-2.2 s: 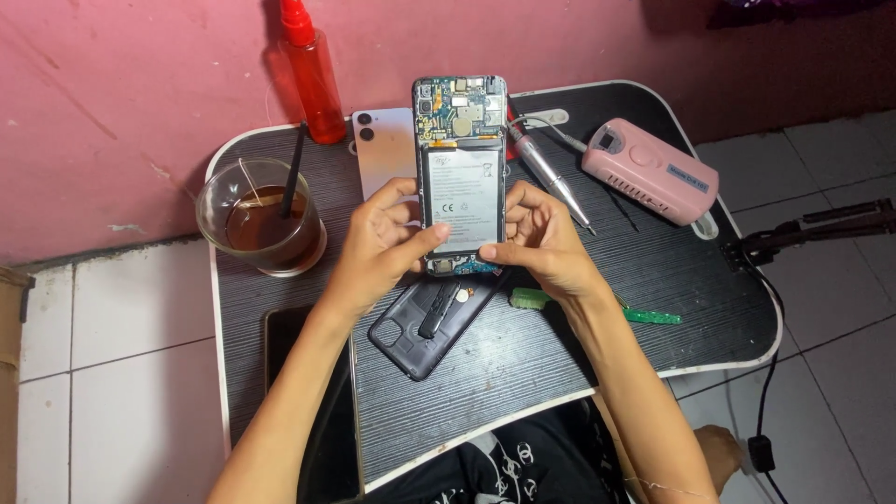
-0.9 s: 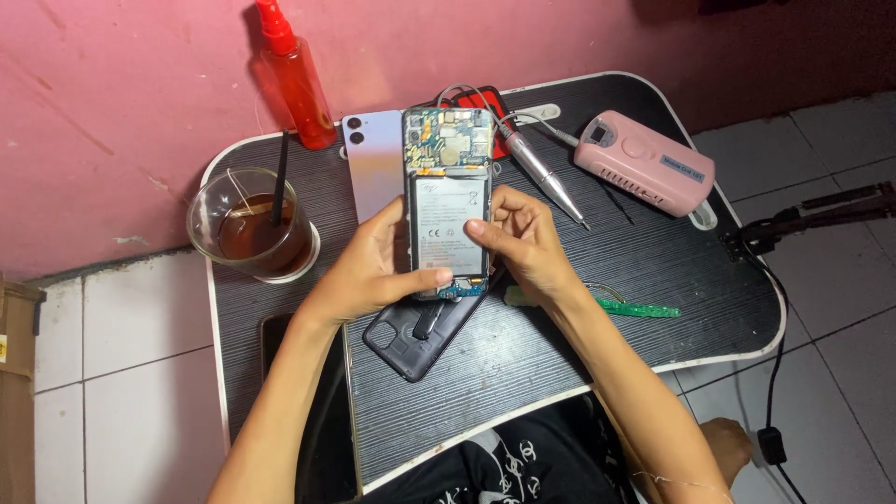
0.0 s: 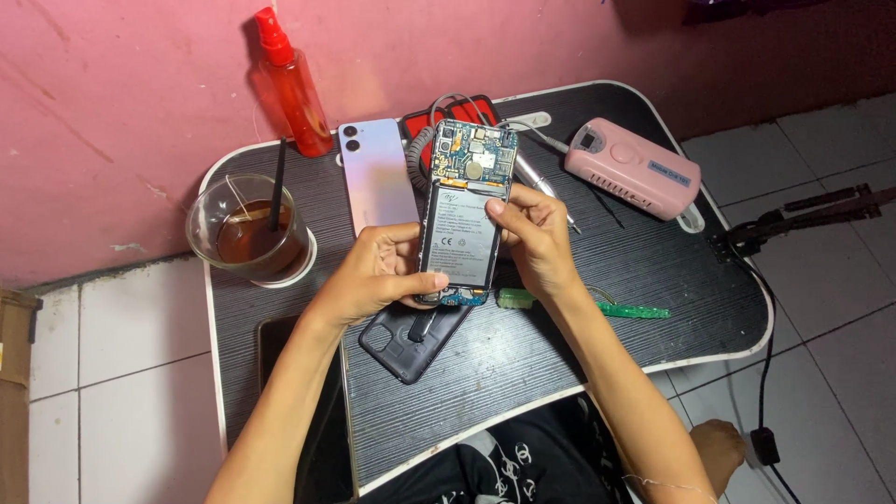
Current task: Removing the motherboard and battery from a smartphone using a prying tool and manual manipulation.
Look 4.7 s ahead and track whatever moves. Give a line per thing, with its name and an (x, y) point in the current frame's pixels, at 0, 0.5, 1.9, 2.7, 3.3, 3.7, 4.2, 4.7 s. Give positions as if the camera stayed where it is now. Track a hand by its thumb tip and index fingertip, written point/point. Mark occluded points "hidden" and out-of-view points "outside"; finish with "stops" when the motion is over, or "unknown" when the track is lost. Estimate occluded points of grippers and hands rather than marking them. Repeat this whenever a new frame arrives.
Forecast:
opened smartphone with exposed battery: (466, 214) (471, 218) (439, 247) (418, 230) (413, 222) (403, 221) (406, 219) (381, 209)
thin black precision screwdriver: hidden hidden hidden (532, 194) (531, 171) (521, 201) (497, 207) (459, 257)
left hand: (457, 279)/(460, 242) (458, 286)/(463, 246) (448, 247)/(445, 233) (427, 226)/(425, 211) (422, 218)/(417, 210) (412, 213)/(408, 204) (414, 213)/(410, 203) (389, 198)/(385, 189)
right hand: (487, 197)/(476, 188) (498, 192)/(485, 198) (460, 217)/(449, 220) (511, 199)/(508, 182) (521, 172)/(537, 158) (517, 205)/(557, 179) (496, 210)/(527, 186) (458, 258)/(479, 240)

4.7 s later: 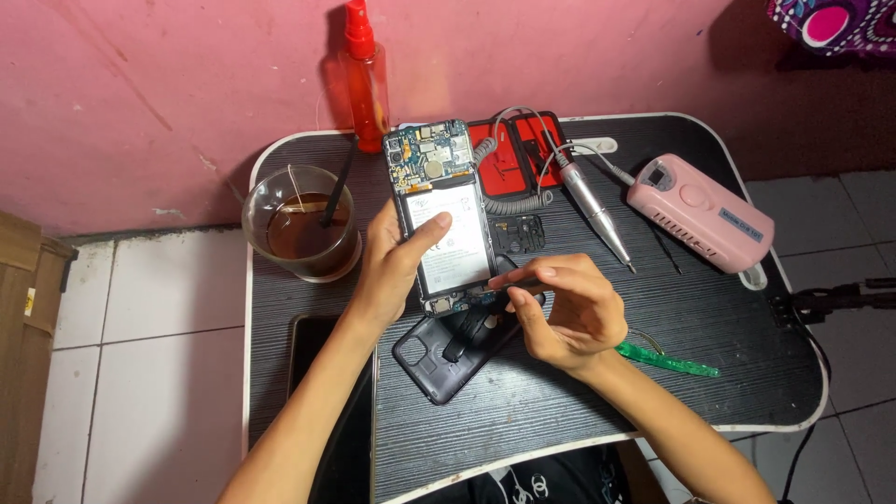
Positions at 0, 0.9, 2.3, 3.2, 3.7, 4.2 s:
thin black precision screwdriver: (521, 284) (524, 283) (532, 243) (611, 271) (590, 273) (561, 277)
thin black precision screwdriver: (562, 292) (562, 292) (562, 292) (562, 292) (547, 288) (593, 244)
right hand: (518, 284)/(547, 270) (505, 284)/(531, 266) (552, 224)/(561, 201) (554, 259)/(560, 244) (551, 304)/(546, 288) (568, 266)/(560, 236)

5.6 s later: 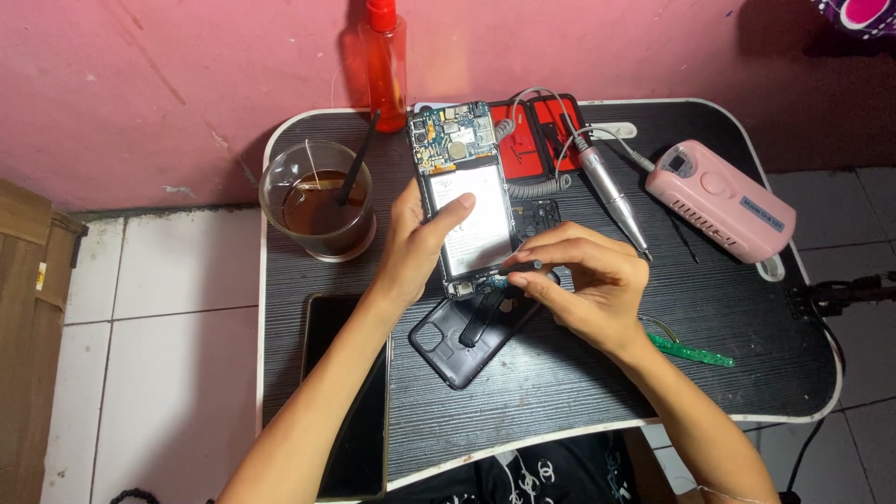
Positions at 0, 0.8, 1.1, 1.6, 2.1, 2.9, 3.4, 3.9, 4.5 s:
right hand: (508, 274)/(518, 262) (509, 283)/(518, 286) (508, 289)/(524, 280) (505, 287)/(522, 275) (527, 279)/(501, 259) (521, 276)/(497, 262) (513, 276)/(496, 260) (509, 289)/(496, 275) (503, 276)/(501, 272)

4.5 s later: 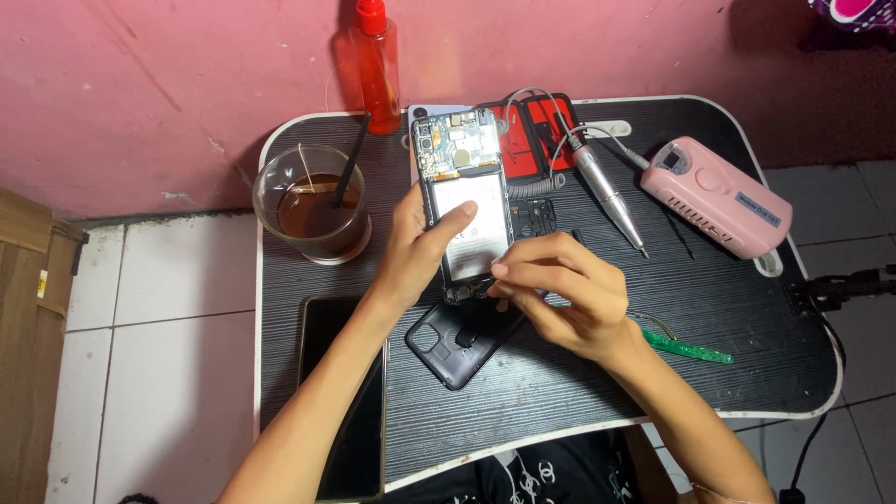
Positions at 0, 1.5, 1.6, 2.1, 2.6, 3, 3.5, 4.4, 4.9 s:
opened smartphone with exposed battery: (465, 206) (477, 212) (476, 211) (472, 211) (482, 221) (487, 224) (480, 220) stops
thin black precision screwdriver: (497, 281) (570, 208) (569, 208) (551, 214) (560, 223) (563, 227) (564, 229) (561, 210) (560, 211)
left hand: (482, 201)/(474, 182) (489, 210)/(481, 195) (489, 210)/(481, 196) (486, 206)/(478, 193) (494, 217)/(489, 202) (499, 222)/(493, 207) (492, 218)/(487, 203) stops
right hand: (497, 279)/(495, 275) (579, 206)/(604, 195) (575, 206)/(600, 194) (559, 225)/(558, 213) (575, 221)/(575, 211) (585, 221)/(586, 208) (564, 219)/(578, 212) (582, 203)/(577, 173) (576, 217)/(576, 187)

